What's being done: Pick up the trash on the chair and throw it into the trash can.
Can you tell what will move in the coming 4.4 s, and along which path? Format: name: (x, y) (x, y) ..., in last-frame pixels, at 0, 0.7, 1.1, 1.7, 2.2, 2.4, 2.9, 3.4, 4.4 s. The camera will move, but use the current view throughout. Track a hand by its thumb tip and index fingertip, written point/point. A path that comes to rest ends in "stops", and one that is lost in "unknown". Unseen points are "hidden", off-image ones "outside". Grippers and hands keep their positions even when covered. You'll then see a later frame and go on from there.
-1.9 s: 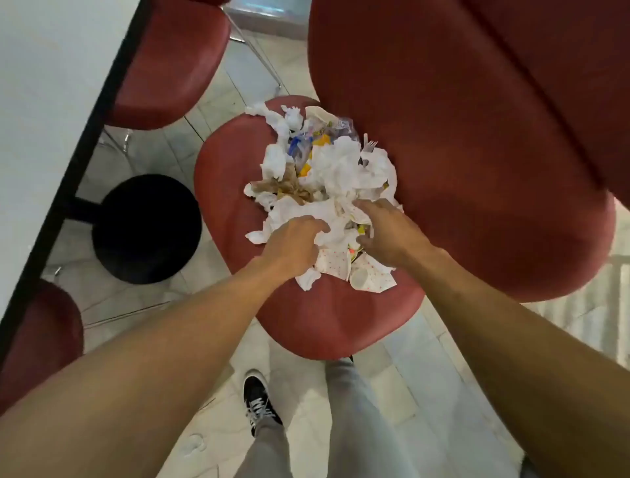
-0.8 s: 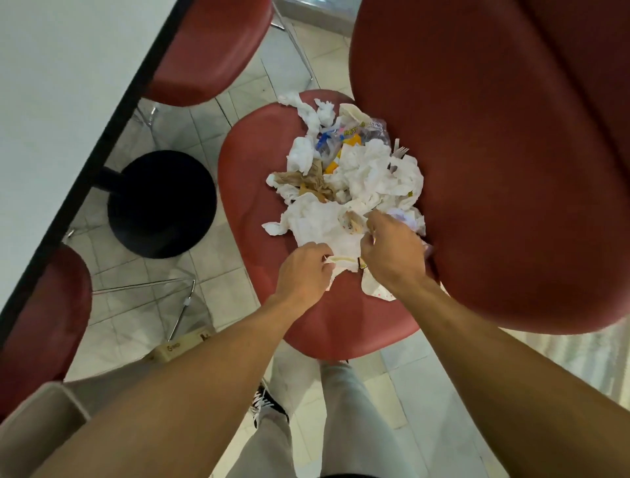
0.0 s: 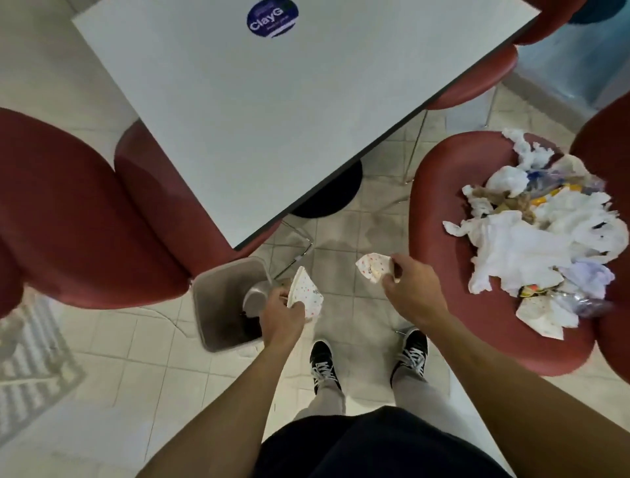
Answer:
crumpled white tissue: (512, 251) (512, 251) (512, 251) (512, 251) (535, 256) (527, 267) (537, 249) (449, 257) (228, 301)
crumpled lavender paper: (589, 277) (589, 277) (589, 277) (589, 277) (578, 270) (563, 272) (596, 269) (516, 255) (276, 289)
left hand: (297, 306)/(295, 296) (223, 318)/(213, 310) (289, 295)/(284, 288) (498, 274)/(487, 255) (557, 249)/(554, 221) (551, 258)/(545, 239) (549, 237)/(560, 223) (443, 248)/(453, 248) (209, 320)/(210, 307)
right hand: (391, 274)/(391, 274) (263, 309)/(265, 285) (357, 301)/(364, 278) (540, 312)/(542, 294) (590, 278)/(615, 254) (585, 277)/(592, 255) (616, 273)/(628, 255) (524, 263)/(530, 243) (268, 297)/(264, 274)

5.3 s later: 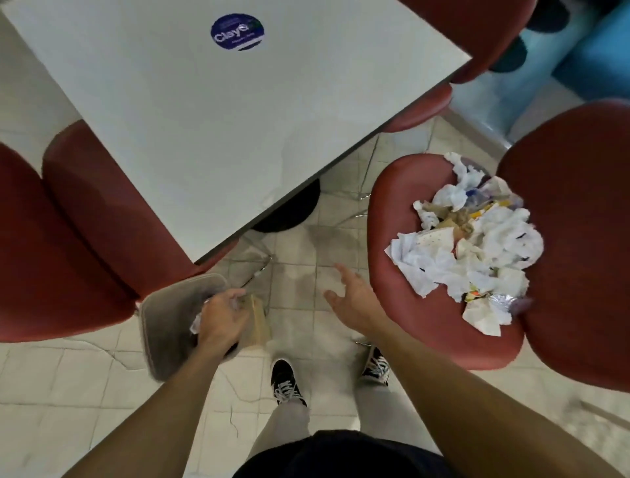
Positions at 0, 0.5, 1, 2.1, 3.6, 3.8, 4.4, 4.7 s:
dotted paper wrapper: (436, 241) (436, 241) (440, 240) (394, 253) hidden hidden hidden hidden
cream paper scrap: (469, 250) (469, 250) (465, 247) (446, 241) hidden hidden hidden hidden
crumpled off-white tissue: hidden hidden hidden hidden (482, 280) (482, 280) (482, 280) (475, 263)
left hand: (244, 305)/(246, 293) (395, 265)/(398, 254) (443, 236)/(444, 225) (394, 253)/(395, 248) (224, 320)/(229, 316) (303, 296)/(308, 297) (430, 285)/(412, 257) (432, 285)/(399, 243)
right hand: (326, 289)/(335, 261) (467, 277)/(472, 257) (481, 249)/(476, 233) (470, 248)/(469, 246) (285, 300)/(293, 286) (362, 292)/(367, 277) (480, 294)/(483, 278) (468, 282)/(473, 265)

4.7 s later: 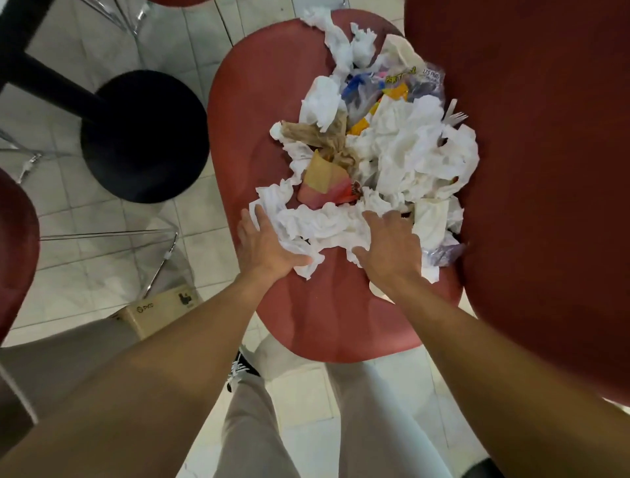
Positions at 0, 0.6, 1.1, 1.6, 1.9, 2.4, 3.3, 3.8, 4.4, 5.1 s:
crumpled white tissue: (285, 225) (282, 240) (232, 253) (66, 334) outside outside (20, 388) stops
crumpled off-white tissue: (372, 209) (364, 213) (262, 231) (4, 337) outside outside outside hidden hidden hidden
white tissue wad: hidden hidden hidden (263, 209) (263, 209) (263, 209) (263, 209) (268, 207) (285, 231) (259, 250)
torn white tissue: (345, 232) (345, 232) (345, 232) (345, 232) (345, 232) (345, 232) (345, 232) (328, 230) (325, 249) (308, 255)
left hand: (313, 260)/(258, 206) (272, 257)/(268, 244) (189, 290)/(197, 297) outside outside outside (67, 364)/(66, 342) (247, 239)/(256, 213) (263, 223)/(273, 225) (222, 255)/(219, 272)
right hand: (360, 246)/(368, 214) (386, 236)/(376, 219) (293, 269)/(288, 238) (25, 369)/(22, 342) outside outside (105, 352)/(113, 315) (314, 254)/(318, 224) (342, 242)/(333, 231) (313, 267)/(305, 254)

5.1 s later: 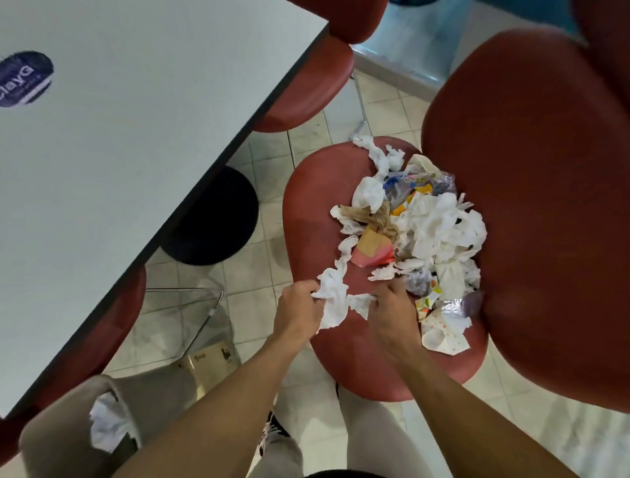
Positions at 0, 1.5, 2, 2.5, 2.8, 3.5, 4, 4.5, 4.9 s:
white tissue wad: (332, 297) (46, 473) hidden hidden hidden hidden hidden hidden hidden
torn white tissue: (361, 305) (125, 413) (105, 423) stops
twisted white tissue strip: (345, 250) (345, 250) (345, 250) (345, 250) (345, 250) (340, 275) (320, 292) (223, 364) (81, 461)
small white tissue scrap: (384, 272) (384, 272) (384, 272) (384, 272) (384, 272) (372, 280) (350, 290) (270, 341) (156, 405)
left hand: (317, 296)/(317, 307) outside (59, 472)/(74, 463) (235, 350)/(236, 337) (316, 295)/(319, 273) (335, 278)/(341, 277) (319, 294)/(317, 284) (215, 365)/(216, 349) (73, 457)/(78, 447)
right hand: (382, 305)/(374, 297) outside/(28, 470) (126, 453)/(134, 418) (299, 349)/(303, 322) (359, 301)/(365, 283) (382, 274)/(376, 273) (365, 293)/(357, 290) (285, 345)/(278, 340) (160, 410)/(155, 403)

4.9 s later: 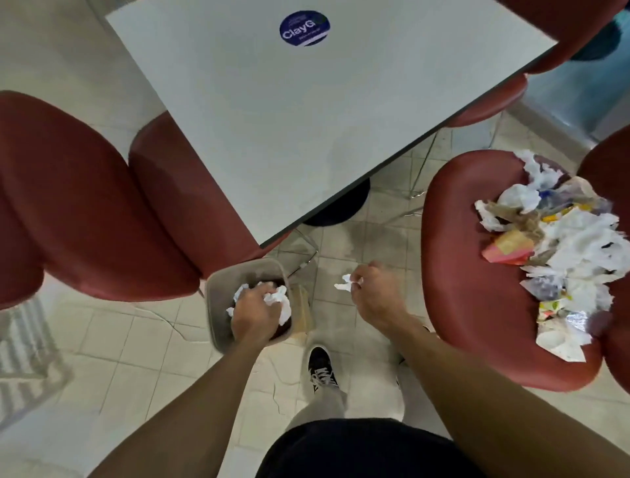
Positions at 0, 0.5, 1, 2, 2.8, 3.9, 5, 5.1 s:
twisted white tissue strip: (279, 303) (237, 309) (237, 309) hidden hidden hidden hidden hidden
small white tissue scrap: (345, 283) (264, 295) (276, 293) hidden hidden hidden hidden hidden
yellow-green sauce packet: (550, 309) (550, 309) (550, 309) (550, 309) (557, 301) (525, 300) (275, 297) (257, 297)
polka-dot paper cup: (562, 339) (562, 339) (562, 339) (562, 339) (545, 336) (510, 334) (342, 291) (333, 293)
left hand: (280, 295)/(278, 292) (230, 324)/(230, 309) (233, 323)/(233, 309) (464, 286)/(466, 272) (576, 313)/(571, 295) (529, 308)/(530, 307) (275, 306)/(272, 307) (261, 304)/(254, 305)
right hand: (360, 283)/(352, 279) (272, 292)/(266, 288) (269, 297)/(263, 280) (513, 319)/(517, 298) (571, 337)/(606, 332) (545, 340)/(561, 338) (329, 311)/(347, 287) (316, 315)/(335, 290)

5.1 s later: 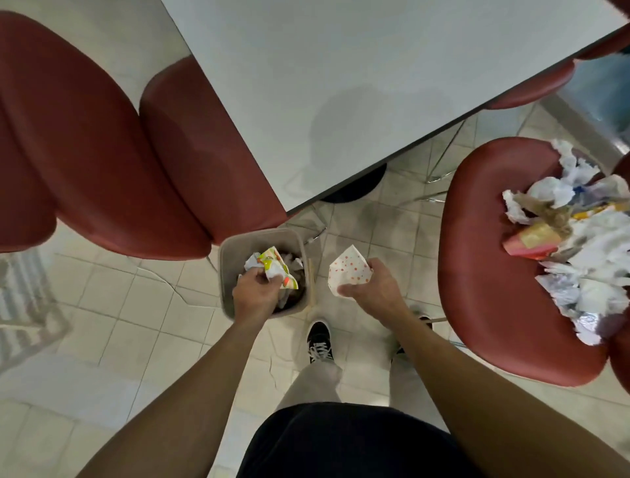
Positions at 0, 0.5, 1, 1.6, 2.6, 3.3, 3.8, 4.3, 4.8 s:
yellow-green sauce packet: (277, 266) (255, 257) hidden hidden hidden hidden hidden hidden hidden
polka-dot paper cup: (348, 270) (292, 259) (268, 264) stops
folded white napkin: (600, 298) (600, 298) (600, 298) (600, 298) (597, 301) (586, 309) (563, 276) (445, 260) (320, 272)
silver foil wrapper: (597, 327) (597, 327) (597, 327) (597, 327) (582, 324) (604, 341) (596, 315) (494, 270) (388, 264)
left hand: (281, 274)/(273, 274) (245, 281)/(243, 279) (273, 274)/(275, 271) (425, 261)/(423, 255) (593, 293)/(618, 288) (595, 292)/(599, 296) (568, 268)/(572, 268) (450, 262)/(453, 258) (321, 276)/(317, 275)
right hand: (340, 290)/(359, 266) (267, 279)/(298, 250) (322, 279)/(343, 257) (473, 285)/(485, 279) (585, 319)/outside outside/(628, 330) (617, 314)/(613, 310) (509, 279)/(515, 285) (394, 275)/(398, 278)

